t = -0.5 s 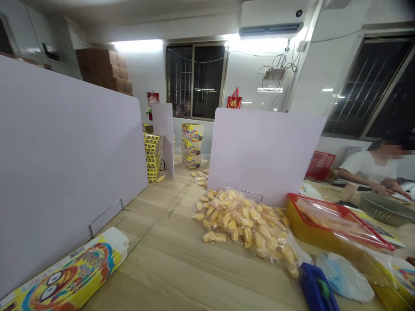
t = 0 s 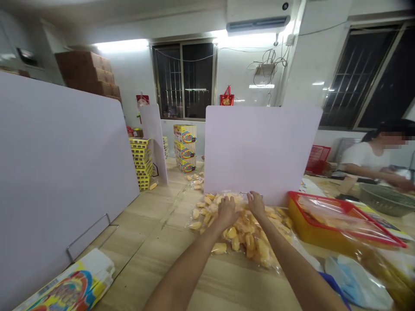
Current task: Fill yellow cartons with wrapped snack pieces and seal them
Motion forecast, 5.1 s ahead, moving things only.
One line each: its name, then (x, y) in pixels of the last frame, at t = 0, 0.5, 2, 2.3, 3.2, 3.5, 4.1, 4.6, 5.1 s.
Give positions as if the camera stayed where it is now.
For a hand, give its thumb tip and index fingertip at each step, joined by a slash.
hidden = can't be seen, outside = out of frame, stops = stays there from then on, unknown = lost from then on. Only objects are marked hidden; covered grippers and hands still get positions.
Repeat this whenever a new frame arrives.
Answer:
wrapped yellow snack piece: hidden (220, 225) outside outside hidden hidden hidden hidden hidden
wrapped yellow snack piece: hidden (257, 220) outside outside hidden hidden hidden hidden hidden
left hand: (240, 212)/(238, 205) (224, 219)/(223, 221) (241, 293)/(240, 307) outside outside outside outside outside outside
right hand: (249, 193)/(247, 193) (253, 213)/(254, 218) (259, 301)/outside outside outside outside outside outside outside

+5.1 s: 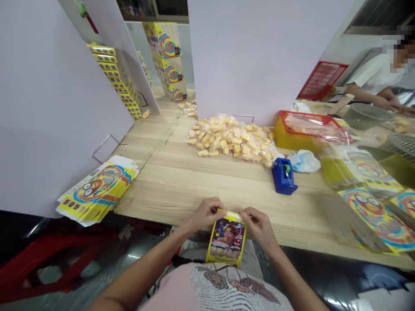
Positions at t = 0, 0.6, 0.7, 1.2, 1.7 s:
yellow printed carton: (227, 239) (229, 226) (224, 219) (220, 209) (217, 219)
left hand: (227, 213)/(226, 215) (227, 209)/(225, 204) (226, 201)/(223, 195) (221, 199)/(219, 190) (228, 202)/(228, 196)
right hand: (242, 214)/(241, 219) (281, 193)/(279, 188) (297, 177)/(295, 180) (295, 177)/(290, 180) (288, 192)/(285, 197)

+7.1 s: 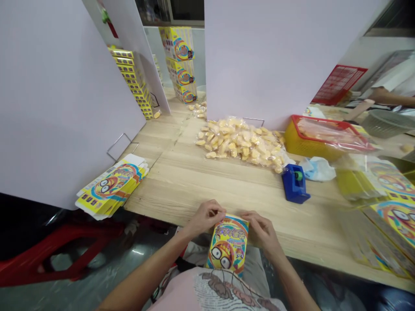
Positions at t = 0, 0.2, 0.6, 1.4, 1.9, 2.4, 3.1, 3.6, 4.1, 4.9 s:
yellow printed carton: (228, 244) (230, 243) (230, 245) (220, 220) (212, 222) (203, 231) (202, 238) (207, 231) (215, 185) hidden
yellow printed carton: hidden hidden hidden hidden hidden hidden hidden (93, 192) (101, 192) (198, 205)
left hand: (225, 215)/(226, 216) (229, 213)/(229, 211) (229, 218)/(229, 218) (226, 200)/(222, 195) (222, 199)/(222, 194) (227, 212)/(228, 207) (225, 221)/(230, 216) (211, 212)/(218, 200) (128, 190)/(114, 171) (211, 216)/(201, 179)
right hand: (247, 219)/(243, 222) (244, 217)/(246, 216) (247, 223)/(246, 223) (303, 185)/(301, 189) (305, 195)/(302, 199) unknown

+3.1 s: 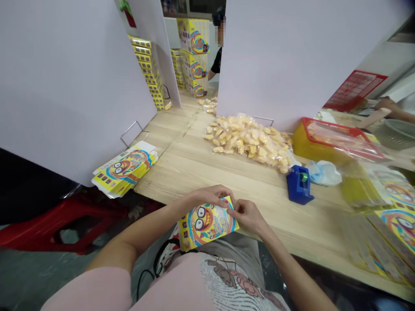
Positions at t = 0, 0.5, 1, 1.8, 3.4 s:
yellow printed carton: (207, 223) (214, 216) (222, 176) hidden (228, 173)
yellow printed carton: hidden (114, 169) (118, 171) (209, 190) (236, 218)
left hand: (231, 209)/(235, 206) (219, 198)/(225, 189) (140, 173)/(128, 154) (217, 204)/(210, 169) (230, 202)/(228, 206)
right hand: (230, 210)/(238, 215) (235, 203)/(225, 207) (228, 191)/(226, 181) (224, 189)/(224, 182) (253, 215)/(250, 212)

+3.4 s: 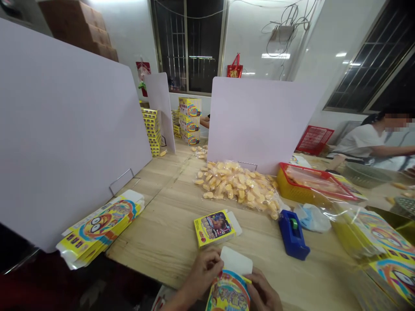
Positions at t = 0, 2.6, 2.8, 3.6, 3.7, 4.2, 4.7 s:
yellow printed carton: (229, 289) (216, 286) (213, 288) (218, 302) (220, 303) (251, 247) (213, 239)
left hand: (223, 265)/(221, 272) (230, 248)/(229, 244) (236, 256)/(235, 254) (242, 280)/(244, 277) (241, 281)/(244, 277) (218, 246)/(218, 218) (173, 250)/(168, 213)
right hand: (250, 283)/(247, 278) (308, 254)/(307, 260) unknown

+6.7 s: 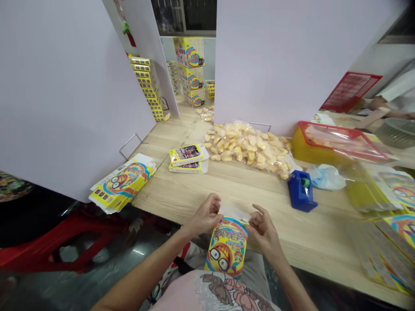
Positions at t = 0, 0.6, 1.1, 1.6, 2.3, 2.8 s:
yellow printed carton: (227, 245) (228, 244) (227, 242) (228, 220) (217, 229) (215, 234)
left hand: (224, 215)/(227, 207) (227, 212)/(226, 215) (228, 216)/(229, 213) (232, 198)/(231, 193) (238, 206)/(238, 205) unknown
right hand: (248, 223)/(248, 209) (243, 217)/(244, 221) (255, 223)/(255, 212) (309, 190)/(307, 193) (278, 206)/(278, 212) (239, 218)/(247, 222)

